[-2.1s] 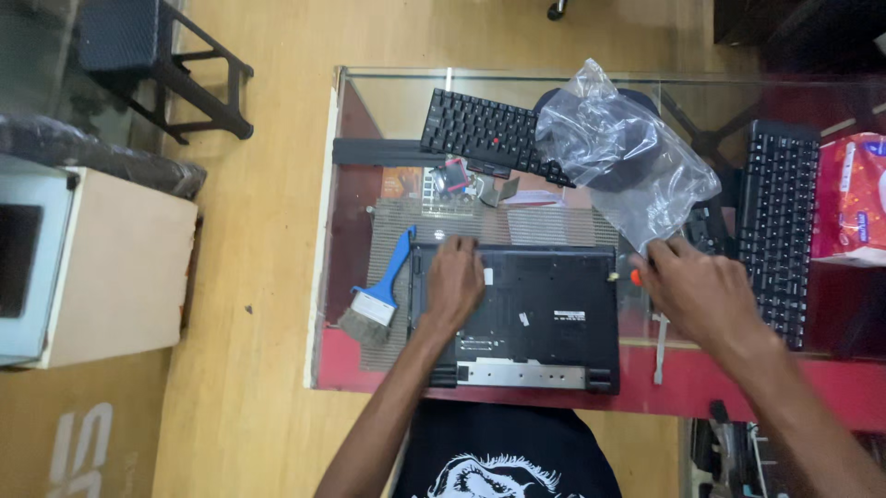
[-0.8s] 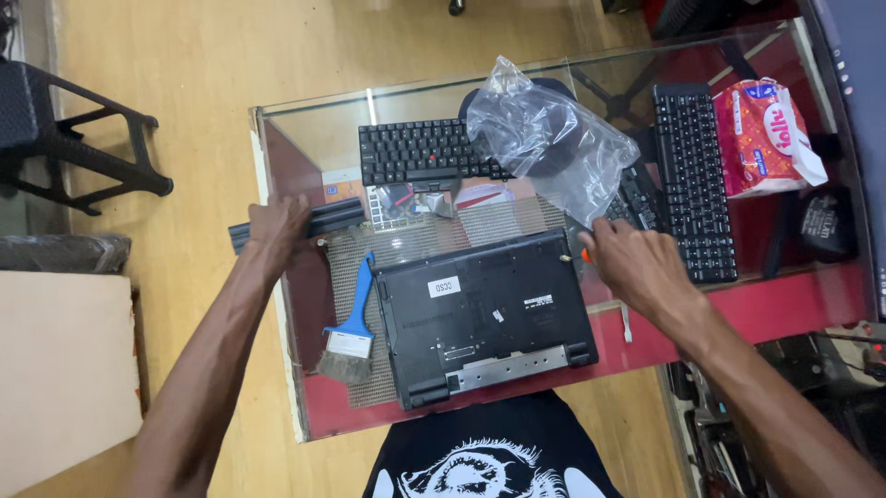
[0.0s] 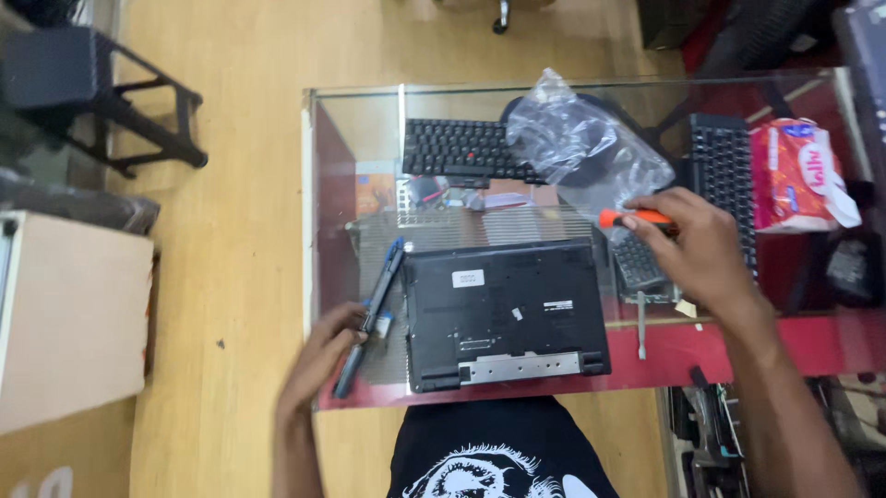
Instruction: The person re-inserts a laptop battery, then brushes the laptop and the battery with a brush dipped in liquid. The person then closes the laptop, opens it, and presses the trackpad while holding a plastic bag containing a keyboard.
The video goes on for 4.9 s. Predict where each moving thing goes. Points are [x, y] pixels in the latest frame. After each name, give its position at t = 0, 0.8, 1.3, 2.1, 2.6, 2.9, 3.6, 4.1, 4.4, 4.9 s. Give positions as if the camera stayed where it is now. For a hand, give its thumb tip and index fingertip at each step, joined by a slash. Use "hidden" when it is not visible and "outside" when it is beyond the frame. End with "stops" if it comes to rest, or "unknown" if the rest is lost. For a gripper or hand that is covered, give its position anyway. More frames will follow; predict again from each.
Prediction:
long black laptop battery with yellow label: [368, 321] [419, 426] [514, 436] [442, 477] outside outside outside outside outside [443, 482]
blue-handled paintbrush: [385, 315] [385, 315] [385, 315] [385, 315] [372, 304] [353, 308] [459, 415] [457, 405] [606, 402] [593, 418]
orange-handled screwdriver: [623, 217] [510, 232] stops
left hand: [362, 344]/[377, 324] [457, 411]/[434, 404] [478, 433]/[477, 422] [387, 467]/[429, 431] outside/[395, 473] [372, 491]/[406, 440] outside/[409, 468] outside/[378, 471] [384, 481]/[406, 446] [398, 452]/[430, 424]
right hand: [629, 227]/[632, 213] [511, 443]/[485, 404] [570, 436]/[564, 414] outside [356, 306]/[383, 261] [346, 313]/[357, 298] [430, 442]/[417, 445] [444, 429]/[423, 422] [599, 424]/[584, 406] [591, 431]/[578, 428]

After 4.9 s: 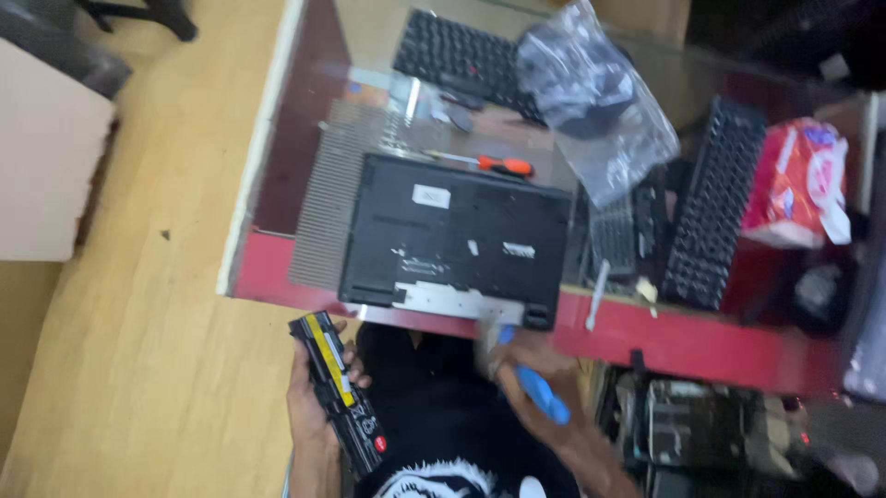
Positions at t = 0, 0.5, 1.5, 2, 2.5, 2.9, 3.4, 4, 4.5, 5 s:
long black laptop battery with yellow label: [341, 390] [364, 382] [314, 418] [325, 399] [272, 375] [121, 353] [207, 398] [205, 403] [272, 341] [395, 351]
blue-handled paintbrush: [516, 365] [617, 265] [305, 179] [302, 183] [323, 272] [233, 400] [170, 327] [264, 182] [314, 183] [317, 180]
left hand: [300, 350]/[344, 332] [324, 333]/[379, 326] [230, 411]/[285, 365] [247, 384]/[305, 342] [190, 354]/[241, 321] [59, 366]/[98, 335] [87, 378]/[175, 340] [182, 447]/[222, 388] [285, 362]/[279, 324] [338, 338]/[349, 335]
right hand: [509, 370]/[497, 365] [605, 264]/[604, 237] [311, 184]/[319, 183] [294, 191]/[311, 193] [324, 301]/[315, 271] [189, 430]/[158, 412] [105, 361]/[64, 340] [239, 205]/[217, 191] [314, 192]/[335, 201] [442, 384]/[441, 358]

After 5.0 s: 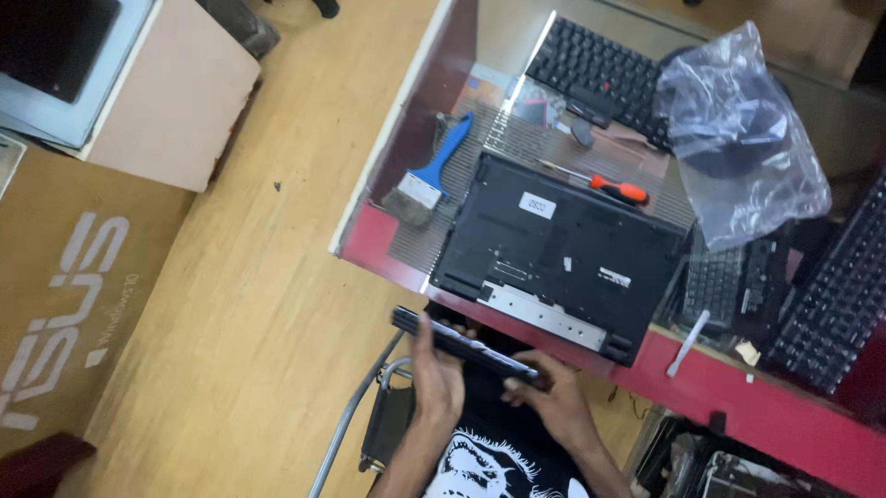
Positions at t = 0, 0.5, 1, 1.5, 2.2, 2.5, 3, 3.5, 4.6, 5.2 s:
black ThinkPad laptop: [558, 259] [558, 259] [558, 259] [558, 259] [572, 252] [565, 258] [574, 264] [609, 250] [558, 284] [539, 310]
long black laptop battery with yellow label: [468, 349] [534, 339] [534, 332] [545, 320] [548, 320] [548, 320] hidden hidden hidden hidden
left hand: [423, 325]/[431, 324] [506, 335]/[503, 329] [505, 328]/[501, 333] [523, 335]/[502, 356] [508, 286]/[490, 242] [507, 194]/[472, 181] [497, 168]/[474, 187] [466, 185]/[484, 198] [405, 371]/[423, 332] [414, 326]/[426, 331]
right hand: [506, 393]/[511, 368] [587, 372]/[582, 377] [587, 363]/[585, 368] [610, 371]/[606, 390] [628, 323]/[647, 305] [664, 223]/[685, 223] [703, 242]/[701, 257] [793, 297]/[756, 310] [722, 191]/[734, 198] [721, 363]/[698, 388]

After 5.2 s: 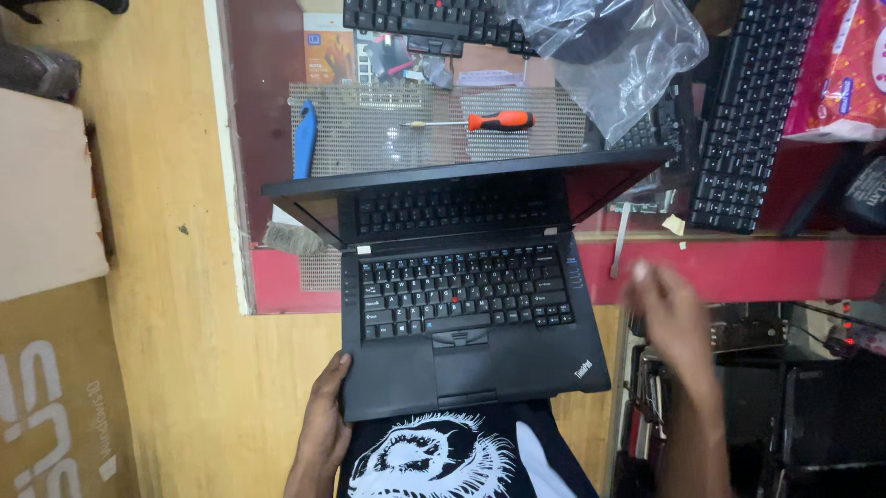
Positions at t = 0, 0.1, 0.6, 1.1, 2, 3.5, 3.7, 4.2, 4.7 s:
black ThinkPad laptop: [465, 288] [464, 288] [463, 274] [466, 242] [464, 241] [457, 241] [458, 252] stops
orange-handled screwdriver: [476, 123] [476, 123] [476, 123] [476, 123] [476, 123] [476, 123] [476, 123] [477, 129] [674, 151]
left hand: [350, 365]/[366, 361] [344, 352]/[370, 348] [344, 328]/[358, 354] [352, 288]/[368, 301] [352, 289]/[365, 293] [345, 276]/[363, 293] [350, 278]/[356, 292] [355, 276]/[349, 291] [355, 275]/[357, 286]
right hand: [642, 274]/[631, 301] [618, 310]/[590, 321] [585, 307]/[579, 326] [582, 266]/[573, 289] [587, 220]/[571, 219] [608, 157]/[605, 153] [555, 126]/[549, 114] [507, 142]/[507, 135] [649, 216]/[655, 156]

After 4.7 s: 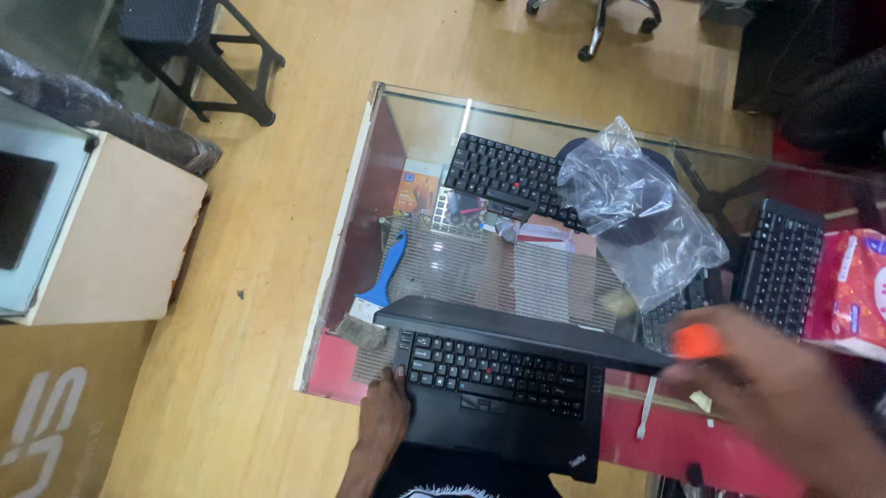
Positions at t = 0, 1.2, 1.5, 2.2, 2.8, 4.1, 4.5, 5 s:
black ThinkPad laptop: [498, 376] [500, 356] [503, 353] [500, 338] [505, 330] stops
blue-handled paintbrush: [375, 295] [375, 295] [375, 295] [375, 295] [388, 286] [510, 417] [430, 375] [371, 370]
orange-handled screwdriver: [696, 342] [591, 189] [602, 184] [599, 169] [736, 342] [520, 442] [449, 388] [395, 382]
thin white pry tool: [647, 408] [647, 408] [647, 408] [647, 408] [647, 408] [657, 396] [633, 374] [630, 365]
left hand: [402, 379]/[399, 389] [394, 395]/[404, 409] [391, 393]/[405, 414] [408, 372]/[399, 388] [384, 334]/[373, 300] [550, 478]/[547, 426] [464, 412]/[457, 378] [411, 390]/[401, 367]
right hand: [675, 392]/[680, 345] [579, 221]/[598, 235] [585, 220]/[623, 237] [579, 205]/[599, 211] [704, 333]/[678, 345] [650, 424]/[672, 429] [633, 403]/[640, 405] [638, 387]/[635, 396]

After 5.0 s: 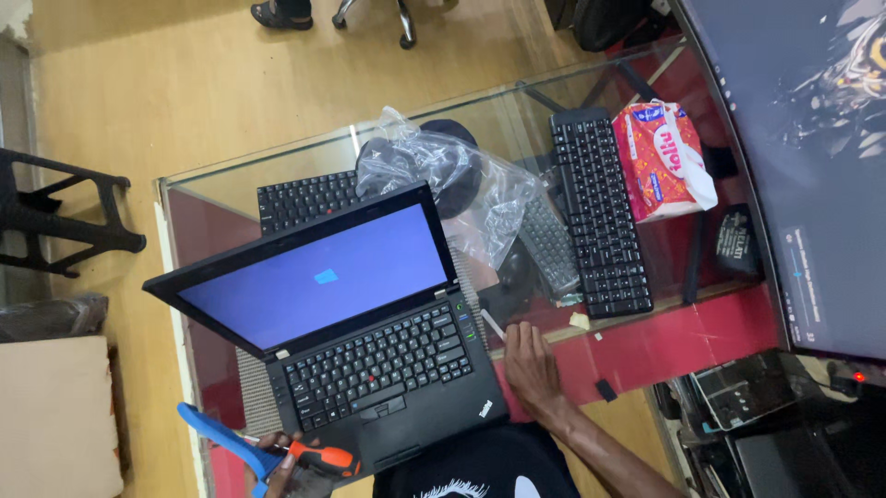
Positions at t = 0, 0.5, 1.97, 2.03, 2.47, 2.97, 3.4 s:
blue-handled paintbrush: [253, 459] [264, 454] [225, 405] stops
orange-handled screwdriver: [302, 451] [307, 447] [200, 410] [175, 413] hidden hidden hidden
clear plastic bag: [457, 183] [448, 182] hidden hidden [176, 429] [141, 422] [178, 417]
thin white pry tool: [493, 325] hidden hidden hidden [107, 482] [455, 299] [466, 295]
left hand: [297, 459]/[283, 441] [304, 459]/[280, 441] [256, 437]/[209, 399] [223, 442]/[194, 404] [97, 465]/[134, 441] [99, 435]/[77, 469] [118, 429]/[139, 443]
right hand: [508, 342]/[511, 350] [494, 214]/[536, 168] unknown

